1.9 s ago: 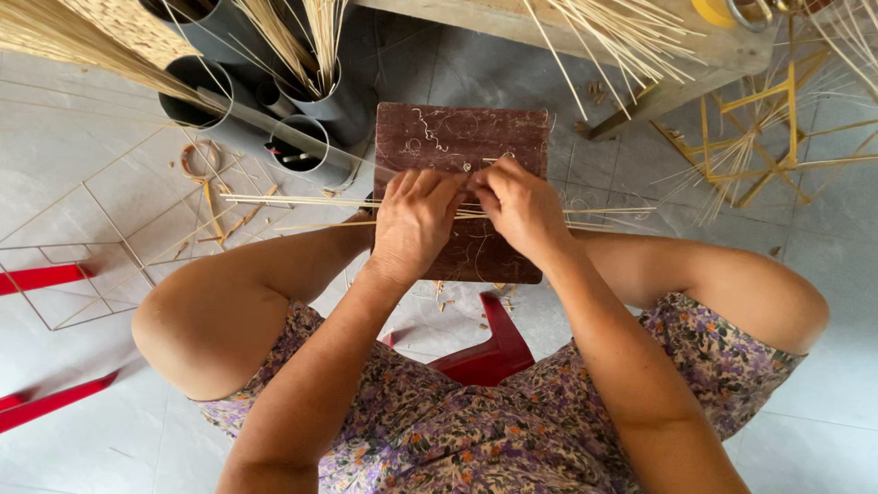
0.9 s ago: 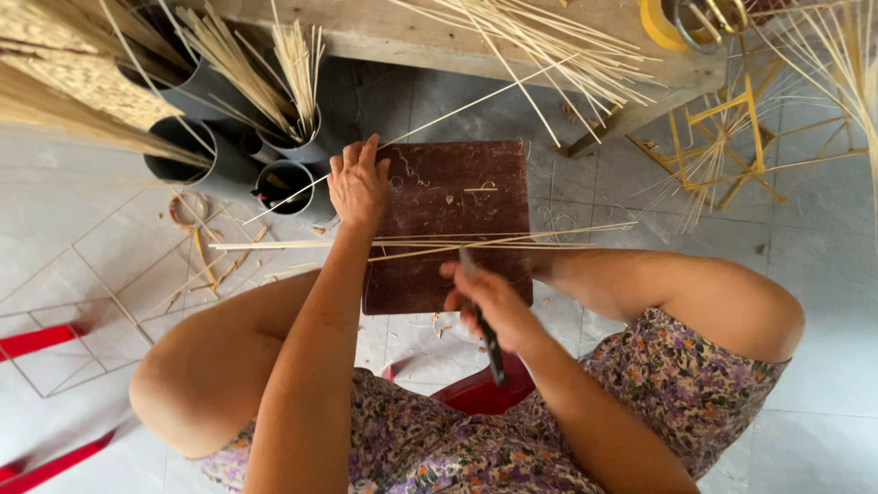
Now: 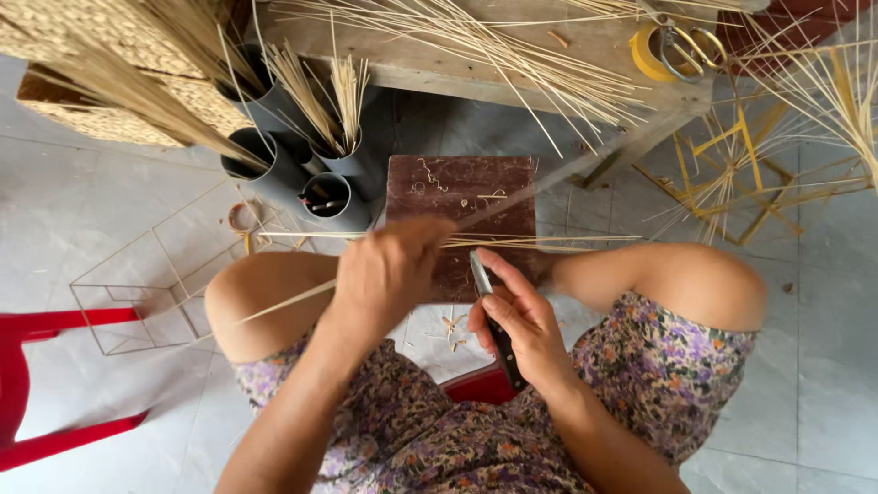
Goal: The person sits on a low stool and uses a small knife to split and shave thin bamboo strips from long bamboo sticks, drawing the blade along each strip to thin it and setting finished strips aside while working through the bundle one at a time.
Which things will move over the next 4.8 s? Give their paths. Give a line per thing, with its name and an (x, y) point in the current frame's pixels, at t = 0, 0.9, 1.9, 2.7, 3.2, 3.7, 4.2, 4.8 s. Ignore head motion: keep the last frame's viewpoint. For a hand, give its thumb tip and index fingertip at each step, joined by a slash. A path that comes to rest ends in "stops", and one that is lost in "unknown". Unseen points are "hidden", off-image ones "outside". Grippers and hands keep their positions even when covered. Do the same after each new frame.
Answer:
small black-handled knife: (497, 321) (631, 320) (565, 344) (653, 329) (577, 343) (657, 309) (551, 344) (685, 305)
thin bamboo strip: (418, 243) (486, 326) (467, 330) (451, 309) (517, 316) (492, 322) (489, 308) (478, 317)
left hand: (442, 240)/(448, 228) (387, 365)/(398, 357) (435, 346)/(439, 341) (421, 331)/(430, 328) (468, 346)/(470, 336) (436, 348)/(437, 345) (454, 335)/(455, 329) (432, 343)/(436, 338)
right hand: (491, 302)/(483, 258) (642, 294)/(622, 261) (567, 324)/(551, 278) (664, 304)/(652, 254) (569, 315)/(545, 282) (671, 281)/(655, 245) (547, 324)/(529, 277) (717, 255)/(715, 220)

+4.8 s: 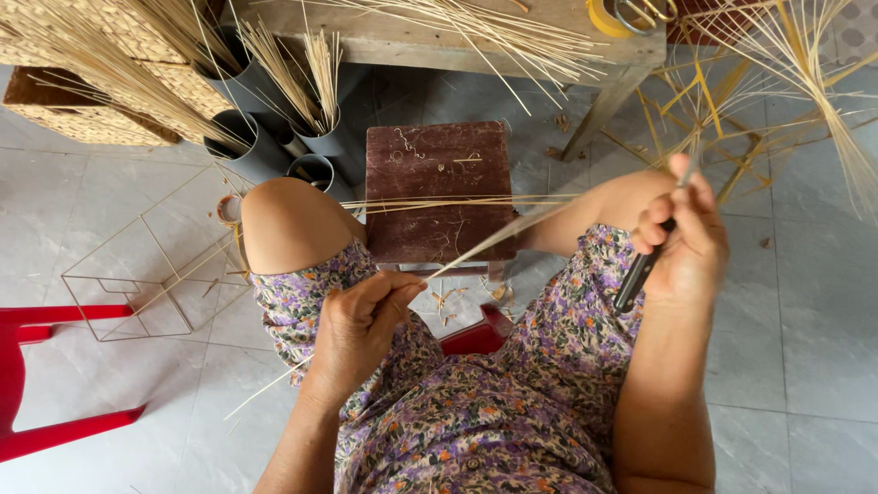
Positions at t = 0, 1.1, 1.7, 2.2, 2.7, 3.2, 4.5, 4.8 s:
small black-handled knife: (654, 243) (540, 267) (546, 274) (532, 275) (541, 267) (530, 284) (644, 234) (533, 252)
thin bamboo strip: (457, 262) (479, 250) (494, 260) (470, 249) (457, 260) (452, 267) (383, 287) (339, 281)
left hand: (413, 290)/(418, 285) (428, 283)/(431, 273) (444, 290)/(454, 291) (444, 266)/(447, 250) (436, 276)/(434, 268) (436, 279)/(437, 277) (390, 288)/(388, 285) (436, 270)/(431, 267)
right hand: (679, 190)/(675, 158) (535, 239)/(516, 218) (534, 254)/(511, 231) (522, 245)/(502, 223) (536, 239)/(514, 217) (521, 260)/(501, 223) (663, 190)/(658, 160) (517, 262)/(513, 237)

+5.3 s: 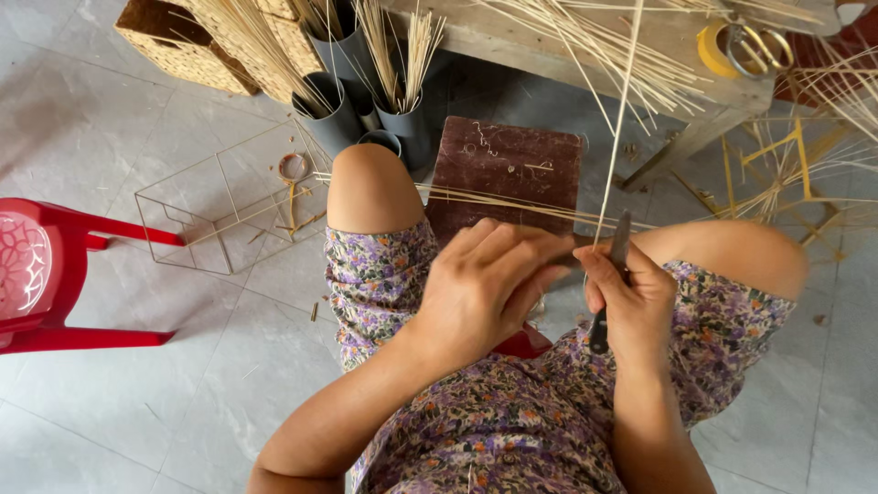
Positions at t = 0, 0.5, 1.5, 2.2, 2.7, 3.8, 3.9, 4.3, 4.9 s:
small black-handled knife: (610, 281) (597, 283) (612, 292) (698, 288) (642, 301) (609, 316) (563, 305) (663, 291) (560, 303)
thin bamboo strip: (613, 158) (545, 169) (584, 244) (520, 260) (504, 243) (537, 242) (537, 255) (510, 255) (550, 242)
left hand: (556, 282)/(559, 254) (538, 220)/(544, 223) (477, 278)/(476, 268) (438, 276)/(439, 270) (438, 270)/(438, 265) (458, 273)/(461, 266) (475, 277)/(475, 267) (443, 270)/(443, 263) (472, 280)/(477, 285)
right hand: (588, 257)/(580, 252) (604, 251)/(573, 243) (612, 261)/(595, 224) (716, 257)/(715, 215) (650, 269)/(641, 221) (601, 280)/(588, 232) (550, 279)/(532, 240) (678, 249)/(669, 211) (551, 278)/(533, 241)

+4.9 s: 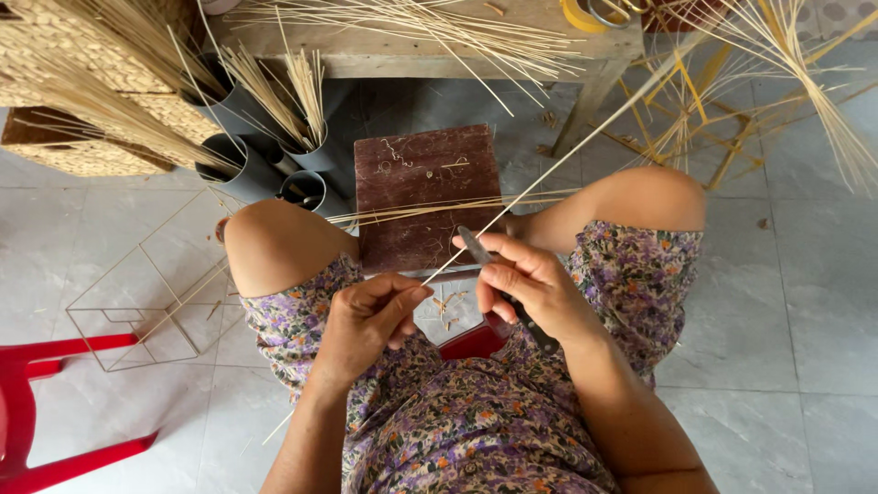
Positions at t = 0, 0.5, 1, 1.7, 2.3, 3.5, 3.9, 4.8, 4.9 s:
small black-handled knife: (505, 288) (654, 231) (519, 278) (511, 247) (620, 52) hidden (488, 163) (484, 207) (497, 197)
thin bamboo strip: (480, 233) (436, 280) (469, 247) (439, 261) (507, 6) hidden hidden hidden hidden
thin bamboo strip: hidden hidden hidden hidden hidden (431, 226) (354, 167) (457, 166) (429, 172)
left hand: (419, 291)/(427, 294) (360, 323)/(371, 328) (395, 307)/(405, 312) (446, 263)/(443, 257) (445, 207)/(441, 197) (406, 133)/(399, 134) (445, 169)/(440, 163) (451, 175)/(458, 170) (444, 179)/(453, 173)
right hand: (488, 267)/(463, 237) (664, 193)/(660, 150) (506, 248)/(483, 216) (492, 262)/(490, 236) (600, 62)/(606, 57) (463, 215)/(467, 208) (474, 171)/(476, 158) (473, 178)/(453, 154) (488, 166)/(464, 151)

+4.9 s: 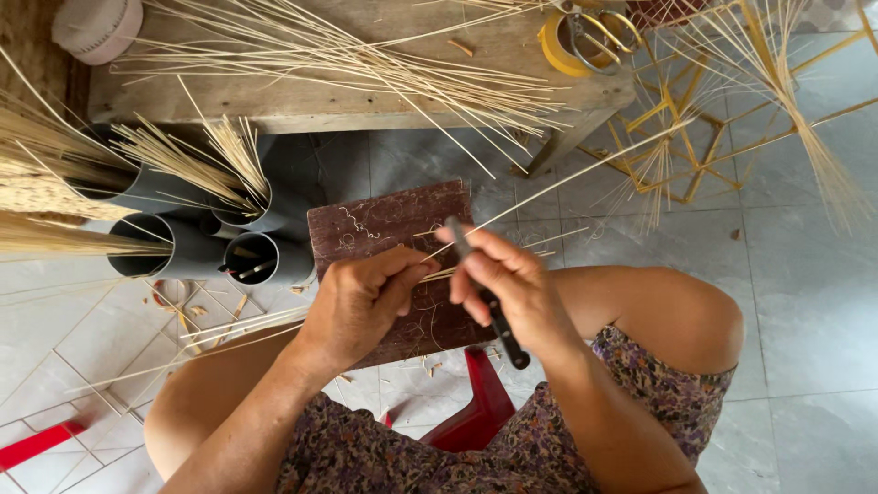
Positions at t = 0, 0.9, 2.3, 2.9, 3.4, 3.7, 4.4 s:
small black-handled knife: (486, 292) (525, 300) (500, 291) (607, 249) (503, 261) (508, 284) (493, 303)
thin bamboo strip: (405, 266) (376, 282) (413, 280) (375, 276) (407, 243) (509, 189) (423, 248)
left hand: (423, 273)/(431, 262) (409, 279)/(420, 269) (413, 288)/(427, 309) (380, 282)/(391, 286) (438, 306)/(424, 273) (453, 274)/(447, 247) (430, 253)/(426, 238)
right hand: (473, 258)/(443, 235) (510, 262)/(490, 214) (486, 259)/(465, 228) (616, 211)/(613, 180) (466, 259)/(466, 257) (479, 260)/(470, 262) (488, 260)/(464, 221)

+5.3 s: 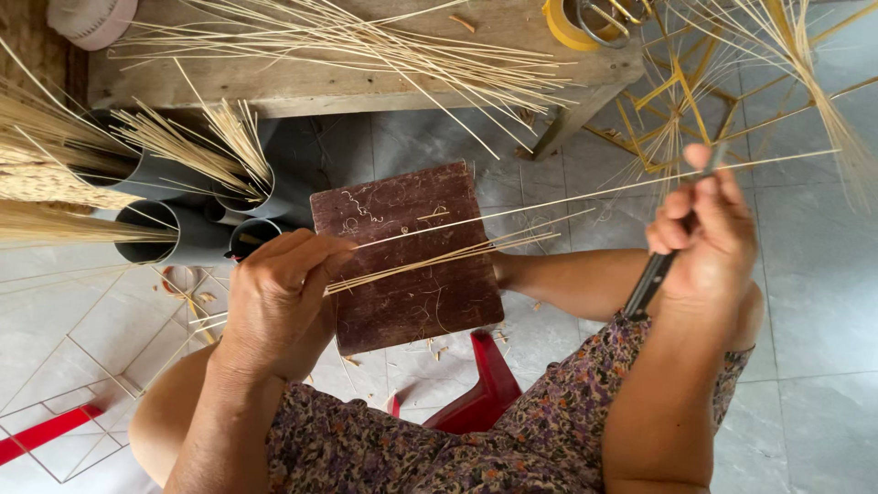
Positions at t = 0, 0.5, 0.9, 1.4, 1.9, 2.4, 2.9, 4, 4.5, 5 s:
small black-handled knife: (674, 233) (659, 250) (483, 293) (614, 240) (516, 275) (634, 234) (748, 232) (658, 236) (469, 224) hidden
thin bamboo strip: (562, 202) (424, 136) (571, 179) (542, 188) (535, 196) (574, 194) (423, 141) (357, 163) (431, 200) (416, 21)
left hand: (342, 257)/(348, 251) (360, 241)/(361, 222) (424, 269)/(428, 256) (398, 255)/(402, 250) (415, 272)/(422, 276) (353, 271)/(363, 272) (286, 250)/(296, 250) (339, 216)/(357, 215) (412, 168)/(397, 141) (405, 203)/(388, 174)
right hand: (715, 185)/(700, 164) (717, 187)/(712, 168) (467, 256)/(442, 227) (634, 196)/(624, 149) (502, 237)/(480, 213) (656, 185)/(653, 151) (810, 181)/(816, 151) (708, 178)/(698, 158) (440, 231)/(427, 213) (422, 9)/(420, 1)

